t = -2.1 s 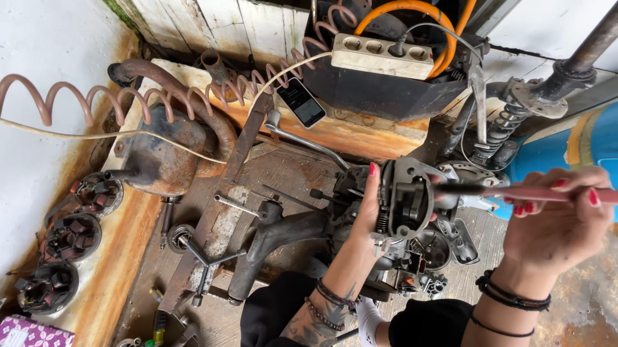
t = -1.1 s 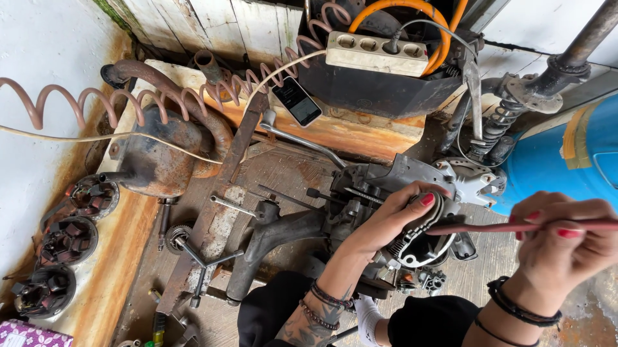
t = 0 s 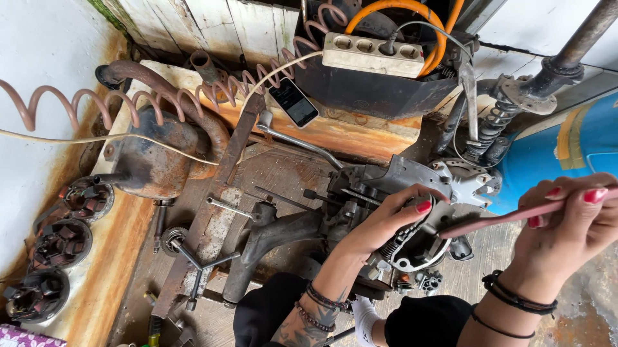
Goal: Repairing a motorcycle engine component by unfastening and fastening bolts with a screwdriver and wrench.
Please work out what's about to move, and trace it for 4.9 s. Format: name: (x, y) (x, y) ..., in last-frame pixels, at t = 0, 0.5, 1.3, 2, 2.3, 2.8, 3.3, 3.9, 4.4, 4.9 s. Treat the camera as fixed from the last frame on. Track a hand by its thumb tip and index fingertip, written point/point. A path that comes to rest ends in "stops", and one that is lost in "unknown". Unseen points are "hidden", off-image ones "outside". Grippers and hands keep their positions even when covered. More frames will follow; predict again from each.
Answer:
grey metal gear selector housing: (418, 234) (422, 242) (421, 240) (422, 241) (422, 240) (422, 238) (421, 232) (412, 219) (411, 212) (406, 214)
pink-handled brush: (526, 213) (531, 207) (533, 197) (488, 214) (538, 202) (535, 197) (534, 197) (485, 204) (457, 184) (444, 203)
left hand: (429, 206)/(444, 202) (443, 235)/(456, 217) (440, 230)/(454, 213) (445, 231)/(456, 215) (440, 229)/(450, 212) (443, 241)/(451, 212) (431, 227)/(446, 201) (395, 183)/(446, 194) (390, 181)/(388, 175) (386, 175)/(419, 167)
right hand: (581, 191)/(552, 198) (562, 182)/(537, 197) (570, 174)/(537, 184) (517, 194)/(502, 210) (583, 187)/(551, 191) (569, 173)/(543, 184) (577, 172)/(548, 184) (526, 216)/(514, 200) (475, 191)/(462, 183) (450, 206)/(444, 201)

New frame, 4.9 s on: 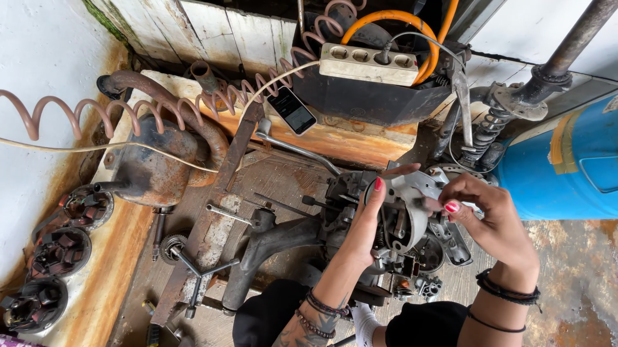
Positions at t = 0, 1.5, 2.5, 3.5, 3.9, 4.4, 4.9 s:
grey metal gear selector housing: (403, 218) (377, 240) (404, 287) (372, 254) (376, 270) (373, 261) (374, 276)
pink-handled brush: (439, 206) (402, 279) (422, 320) (381, 325) (388, 330) (372, 319) (382, 329)
left hand: (382, 180)/(414, 172) (355, 200)/(366, 212) (407, 261)/(429, 251) (372, 231)/(396, 220) (376, 249)/(402, 234) (374, 242)/(398, 223) (376, 257)/(406, 238)
right hand: (446, 210)/(440, 205) (400, 299)/(409, 277) (414, 330)/(437, 304) (381, 322)/(389, 302) (380, 326)/(393, 305) (372, 322)/(376, 304) (377, 322)/(393, 313)

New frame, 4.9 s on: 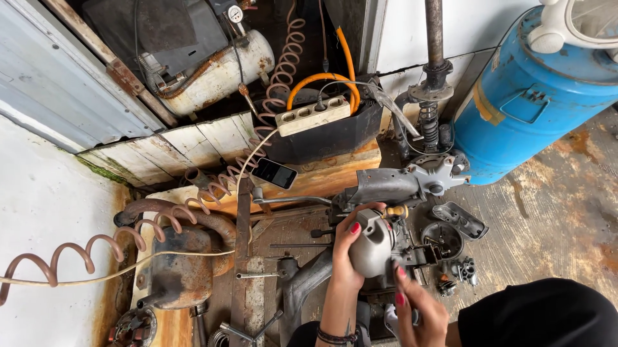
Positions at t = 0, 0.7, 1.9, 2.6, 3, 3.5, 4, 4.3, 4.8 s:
pink-handled brush: (404, 289) (412, 254) (392, 282) (397, 260) (397, 255) (416, 239) (440, 246) (410, 243) (428, 262)
left hand: (362, 228)/(382, 209) (370, 232)/(392, 213) (356, 222)/(378, 205) (364, 229)/(382, 210) (361, 231)/(370, 202) (387, 233)/(388, 204) (384, 231)/(386, 203) (375, 231)/(380, 203) (362, 227)/(374, 201)
right hand: (399, 287)/(404, 271) (415, 263)/(417, 241) (399, 283)/(397, 268) (402, 270)/(401, 252) (404, 268)/(402, 246) (432, 250)/(425, 243) (449, 253)/(441, 243) (421, 265)/(409, 244) (435, 272)/(411, 254)

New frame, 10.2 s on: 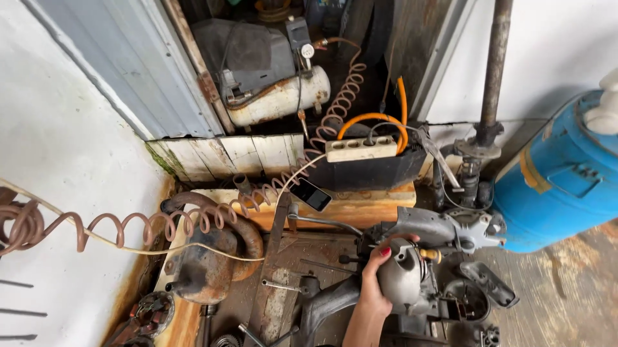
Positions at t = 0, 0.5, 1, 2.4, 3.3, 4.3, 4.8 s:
grey metal gear selector housing: (400, 273) (395, 269) (434, 304) outside outside outside outside
left hand: (392, 253)/(412, 242) (385, 248)/(409, 239) (433, 278)/(450, 271) outside outside outside outside

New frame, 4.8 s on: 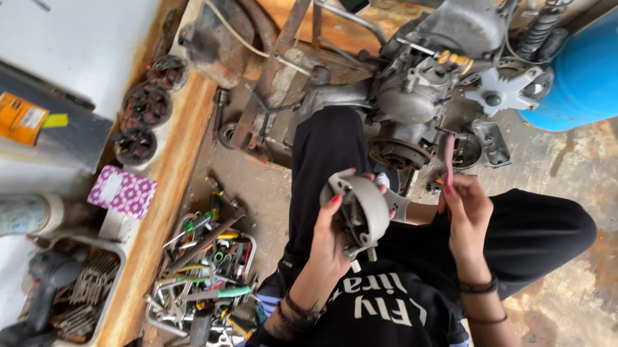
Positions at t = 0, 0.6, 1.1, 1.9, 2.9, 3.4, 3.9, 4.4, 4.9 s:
grey metal gear selector housing: (357, 212) (343, 201) (348, 192) (356, 189) (353, 184) (313, 176) (271, 177) (263, 167) (345, 169)
pink-handled brush: (449, 172) (428, 78) (444, 80) (439, 81) (446, 149) (435, 134) (435, 134) hidden hidden
small silver wrench: (294, 66) (294, 66) (294, 66) (294, 66) (294, 66) (294, 66) (296, 67) (291, 53) (452, 146)
left hand: (340, 192)/(357, 172) (325, 180)/(338, 167) (326, 172)/(345, 162) (337, 167)/(353, 160) (334, 165)/(348, 156) (290, 161)/(307, 150) (254, 175)/(269, 154) (241, 165)/(265, 139) (335, 169)/(335, 133)
right hand: (448, 187)/(445, 185) (437, 92)/(437, 86) (458, 79)/(460, 66) (439, 94)/(441, 87) (445, 146)/(449, 149) (490, 133)/(475, 138) (306, 82)/(309, 68) (305, 76)/(310, 77) (441, 174)/(439, 154)

